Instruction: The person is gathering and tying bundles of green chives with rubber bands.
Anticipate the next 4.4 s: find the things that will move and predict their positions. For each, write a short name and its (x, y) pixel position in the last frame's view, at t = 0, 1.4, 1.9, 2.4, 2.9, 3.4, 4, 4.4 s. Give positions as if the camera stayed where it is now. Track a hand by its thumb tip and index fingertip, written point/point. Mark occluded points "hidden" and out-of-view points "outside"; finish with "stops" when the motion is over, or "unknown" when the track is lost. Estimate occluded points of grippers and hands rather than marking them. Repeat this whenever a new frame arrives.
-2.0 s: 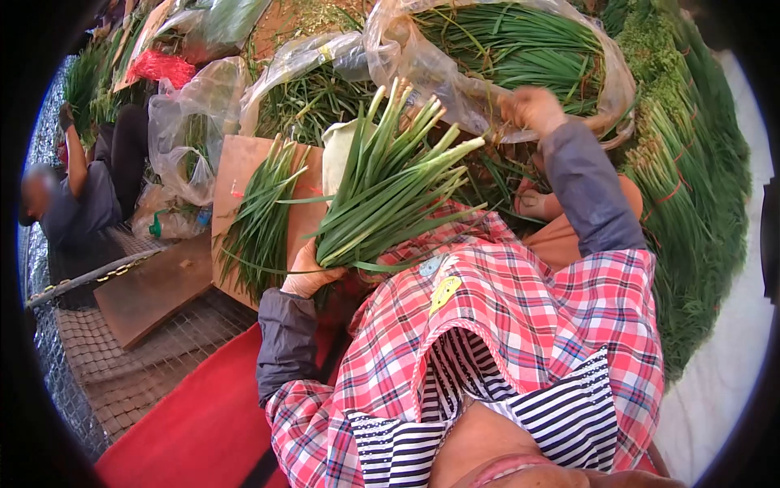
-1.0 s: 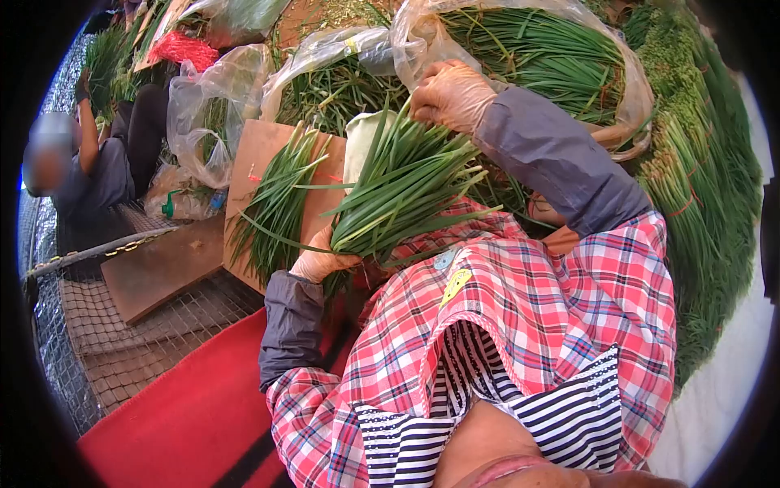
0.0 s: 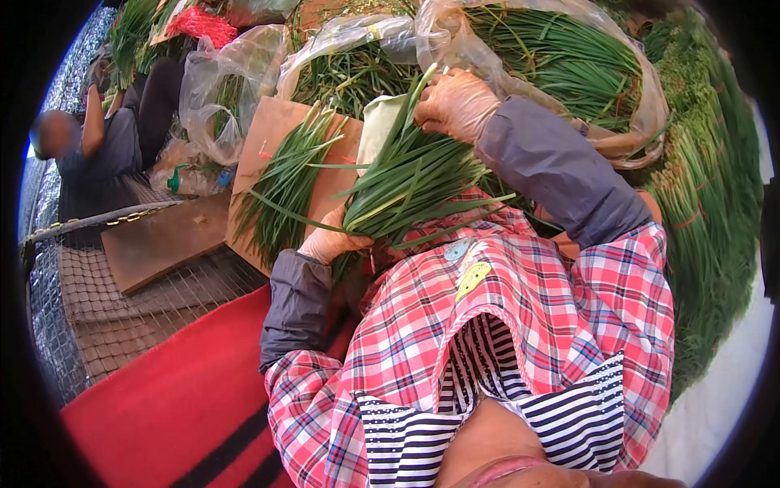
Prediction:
large bunch of green chives: (408, 177) (422, 202) (422, 198) (433, 200) (417, 167) (405, 171) (399, 177) (401, 180)
left hand: (374, 242)/(373, 198) (351, 245)/(358, 208) (370, 233)/(364, 181) (372, 228)/(366, 203) (377, 240)/(374, 206) (385, 237)/(390, 215) (378, 246)/(382, 215) (377, 247)/(382, 207)
right hand: (431, 131)/(423, 120) (456, 79)/(455, 75) (490, 151)/(491, 139) (489, 150)/(488, 139) (551, 135)/(555, 135) (464, 150)/(454, 136) (447, 132)/(430, 120) (454, 127)/(449, 118)

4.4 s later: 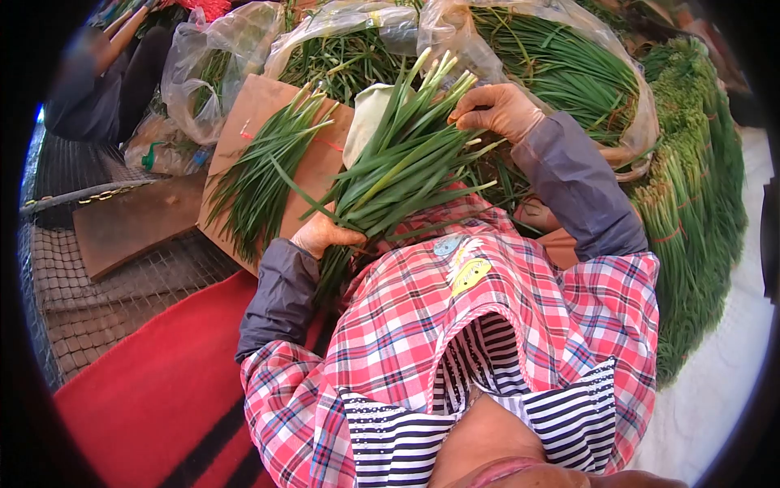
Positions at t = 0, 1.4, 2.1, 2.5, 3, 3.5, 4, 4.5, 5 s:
large bunch of green chives: (396, 171) (401, 167) (411, 164) (416, 162) (409, 167) (411, 168) (408, 166) (413, 166) (395, 165)
left hand: (364, 239)/(370, 198) (384, 235)/(375, 200) (387, 235)/(378, 197) (387, 234)/(378, 197) (385, 239)/(376, 205) (379, 239)/(375, 196) (377, 241)/(376, 197) (374, 242)/(377, 201) (370, 245)/(377, 220)
right hand: (457, 123)/(452, 113) (414, 141)/(425, 121) (458, 107)/(470, 90) (459, 115)/(462, 93) (432, 141)/(434, 140) (532, 127)/(524, 112) (456, 144)/(457, 128) (491, 113)/(487, 108) (482, 213)/(478, 183)

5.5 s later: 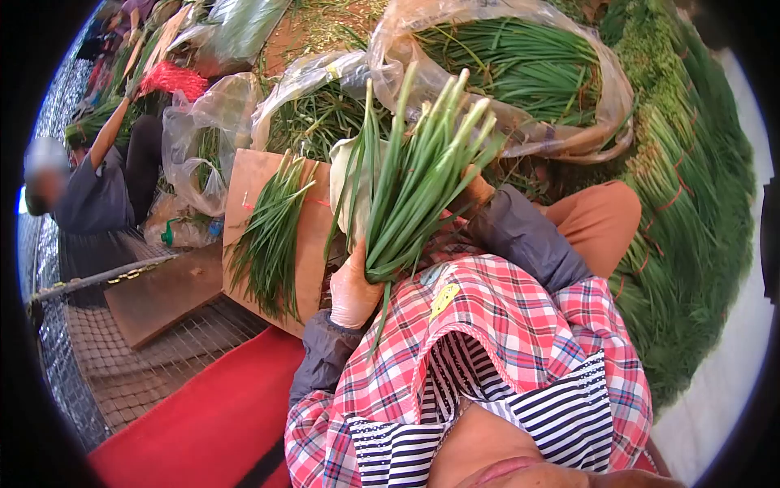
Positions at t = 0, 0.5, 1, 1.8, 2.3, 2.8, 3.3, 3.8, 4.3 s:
large bunch of green chives: (408, 195) (415, 218) (426, 194) (448, 192) (436, 202) (455, 192) (511, 100) (651, 87) (364, 210)
left hand: (387, 273)/(367, 236) (350, 315)/(346, 276) (414, 128)/(428, 115) (459, 184)/(444, 136) (430, 167)/(425, 127) (455, 200)/(418, 143) (461, 174)/(450, 134) (426, 122)/(417, 98) (332, 170)/(295, 104)

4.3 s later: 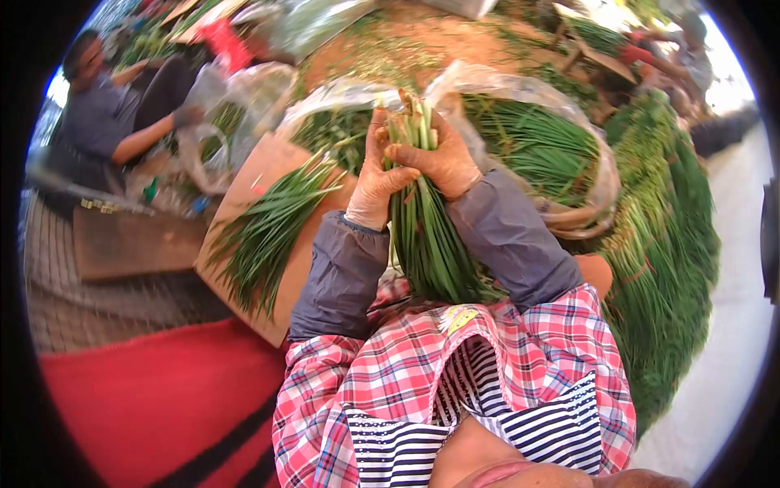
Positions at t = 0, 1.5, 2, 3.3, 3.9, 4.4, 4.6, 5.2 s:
large bunch of green chives: (427, 220) (366, 233) (361, 240) (376, 229) (369, 222) (367, 207) (357, 211) (362, 221)
left hand: (419, 176)/(387, 111) (303, 188)/(311, 159) (305, 177)/(310, 156) (296, 192)/(306, 181) (308, 178)/(314, 170) (314, 160)/(305, 152) (310, 166)/(301, 158) (305, 173)/(303, 163)
right hand: (396, 149)/(400, 100) (360, 183)/(356, 180) (332, 220)/(337, 200) (457, 210)/(454, 209) (394, 236)/(388, 229) (397, 239)/(386, 216) (378, 226)/(377, 215) (371, 229)/(375, 201)

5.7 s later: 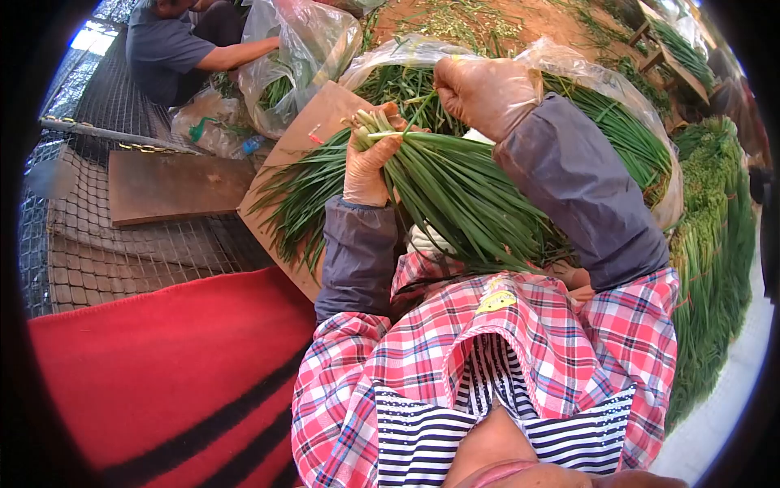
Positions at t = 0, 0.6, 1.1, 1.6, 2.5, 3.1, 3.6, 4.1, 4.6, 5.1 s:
large bunch of green chives: (451, 189) (456, 193) (434, 201) (449, 204) (471, 193) (543, 105) (512, 83) (518, 101) (529, 133) (536, 171)
left hand: (395, 137)/(388, 106) (386, 135)/(387, 120) (383, 127)/(384, 116) (391, 133)/(395, 120) (391, 144)/(385, 130) (451, 27)/(440, 5) outside (396, 17)/(399, 4) (425, 57)/(417, 36) (501, 107)/(492, 66)
right hand: (439, 93)/(444, 87) (449, 64)/(455, 59) (407, 156)/(409, 144) (406, 114)/(415, 106) (435, 214)/(423, 160) (544, 201)/(545, 176) (632, 214)/(623, 212) (572, 190)/(573, 181) (641, 196)/(629, 195) (582, 165)/(581, 148)

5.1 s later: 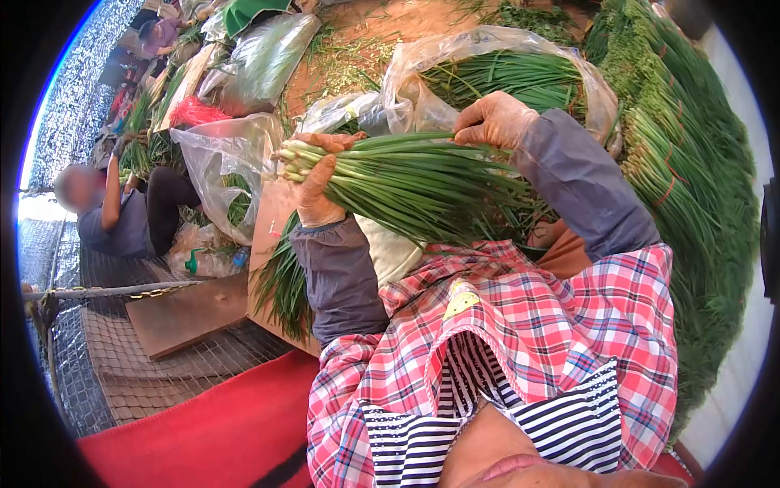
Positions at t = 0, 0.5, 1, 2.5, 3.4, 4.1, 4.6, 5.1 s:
large bunch of green chives: (408, 181) (419, 193) (359, 156) (359, 118) (362, 132) (406, 215) (401, 219) (404, 226)
left hand: (333, 161)/(313, 135) (379, 161)/(361, 131) (261, 171)/(253, 164) (234, 150)/(235, 139) (271, 111)/(264, 89) (363, 160)/(366, 146) (343, 176)/(369, 133) (355, 176)/(356, 149)
right hand: (460, 143)/(456, 128) (376, 67)/(363, 86) (518, 185)/(514, 167) (418, 148)/(413, 130) (430, 141)/(427, 7) (408, 203)/(401, 192) (419, 192)/(400, 212) (407, 209)/(392, 175)

